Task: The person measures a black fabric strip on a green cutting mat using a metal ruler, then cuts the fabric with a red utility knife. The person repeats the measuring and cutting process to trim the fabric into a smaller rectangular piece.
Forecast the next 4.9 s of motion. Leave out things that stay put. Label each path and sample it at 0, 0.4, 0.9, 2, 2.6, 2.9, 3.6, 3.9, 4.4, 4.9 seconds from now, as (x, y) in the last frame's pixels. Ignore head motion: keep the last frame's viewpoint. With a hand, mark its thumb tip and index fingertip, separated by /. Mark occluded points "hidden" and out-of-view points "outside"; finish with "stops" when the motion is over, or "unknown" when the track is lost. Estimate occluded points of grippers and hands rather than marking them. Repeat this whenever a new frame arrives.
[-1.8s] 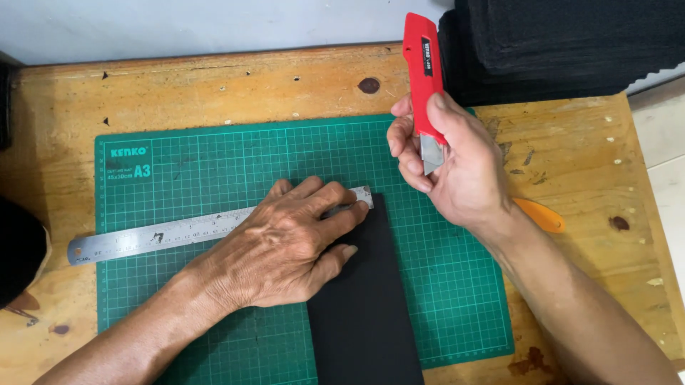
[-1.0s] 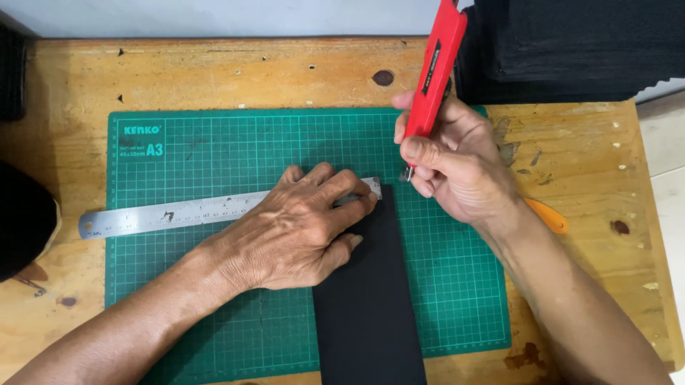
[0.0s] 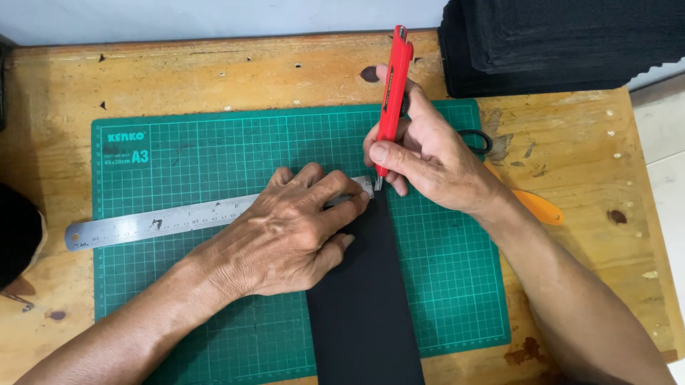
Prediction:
red utility knife: (393, 104) (391, 104) (390, 104) (378, 102) (393, 98) (388, 105) (386, 106) (385, 107) (378, 107) (386, 97)
right hand: (371, 148)/(373, 74) (370, 149)/(372, 74) (370, 154)/(372, 72) (363, 158)/(356, 101) (375, 153)/(367, 93) (372, 160)/(364, 102) (371, 163)/(362, 101) (371, 164)/(362, 103) (366, 168)/(356, 106) (368, 150)/(362, 91)

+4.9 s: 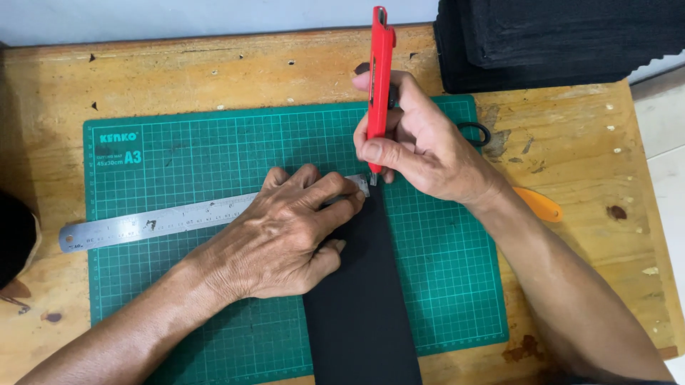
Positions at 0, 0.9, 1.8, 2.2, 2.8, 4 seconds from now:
red utility knife: (379, 94) (371, 104) (387, 135) (404, 150) stops
metal ruler: (214, 213) (211, 215) (206, 219) (204, 223) (212, 214) (290, 239)
black fabric strip: (358, 294) (358, 294) (358, 294) (358, 294) (358, 294) (326, 223)
left hand: (338, 244)/(357, 209) (334, 244)/(356, 208) (332, 250)/(355, 211) (329, 245)/(344, 224) (291, 222)/(300, 191) (287, 195)/(279, 150)
right hand: (362, 148)/(355, 88) (357, 165)/(351, 106) (384, 183)/(387, 151) (376, 196)/(376, 200) (386, 311)/(394, 253) (348, 220)/(354, 214)

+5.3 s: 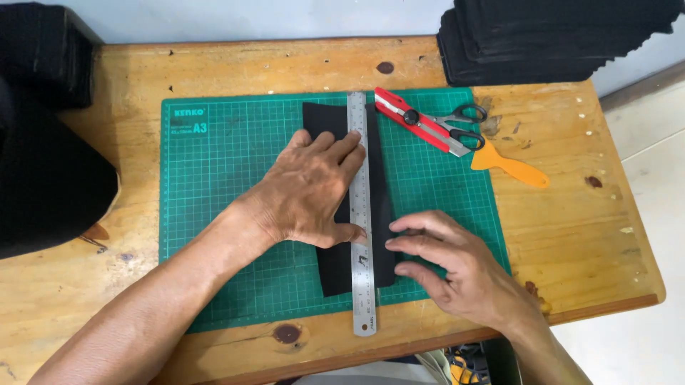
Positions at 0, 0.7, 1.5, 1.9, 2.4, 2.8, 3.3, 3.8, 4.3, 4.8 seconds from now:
red utility knife: (421, 123) (421, 123) (421, 123) (421, 123) (427, 79) (447, 121) stops
metal ruler: (361, 211) (368, 200) (370, 200) (369, 205) (368, 207) (367, 208) (369, 208) (368, 207) (369, 205) (370, 202)
left hand: (361, 242)/(359, 150) (385, 250)/(364, 144) (378, 261)/(359, 158) (373, 254)/(359, 165) (373, 253)/(358, 164) (371, 257)/(352, 175) (372, 249)/(353, 169) (370, 245)/(352, 170) (376, 250)/(359, 169) (385, 267)/(366, 160)
right hand: (395, 267)/(387, 248) (398, 273)/(390, 270) (399, 267)/(400, 269) (396, 234)/(403, 231) (399, 120)/(409, 115) (376, 113)/(370, 115) (375, 115)/(368, 118) (372, 115)/(364, 118) (397, 289)/(394, 278) (395, 261)/(402, 269)

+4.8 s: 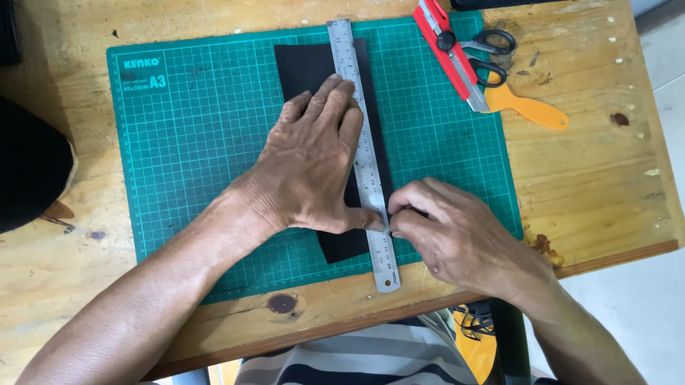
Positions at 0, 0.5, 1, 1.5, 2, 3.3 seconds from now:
metal ruler: (364, 157) (364, 161) (363, 161) (363, 159) (361, 164) (386, 157)
left hand: (384, 229)/(357, 108) (377, 222)/(359, 115) (370, 219)/(356, 122) (373, 224)/(353, 114) (372, 223)/(353, 113) (396, 218)/(382, 103)
right hand: (394, 222)/(402, 230) (396, 225)/(404, 232) (401, 225)/(401, 234) (387, 233)/(398, 228) (367, 51)/(361, 31) (406, 37)/(388, 23)

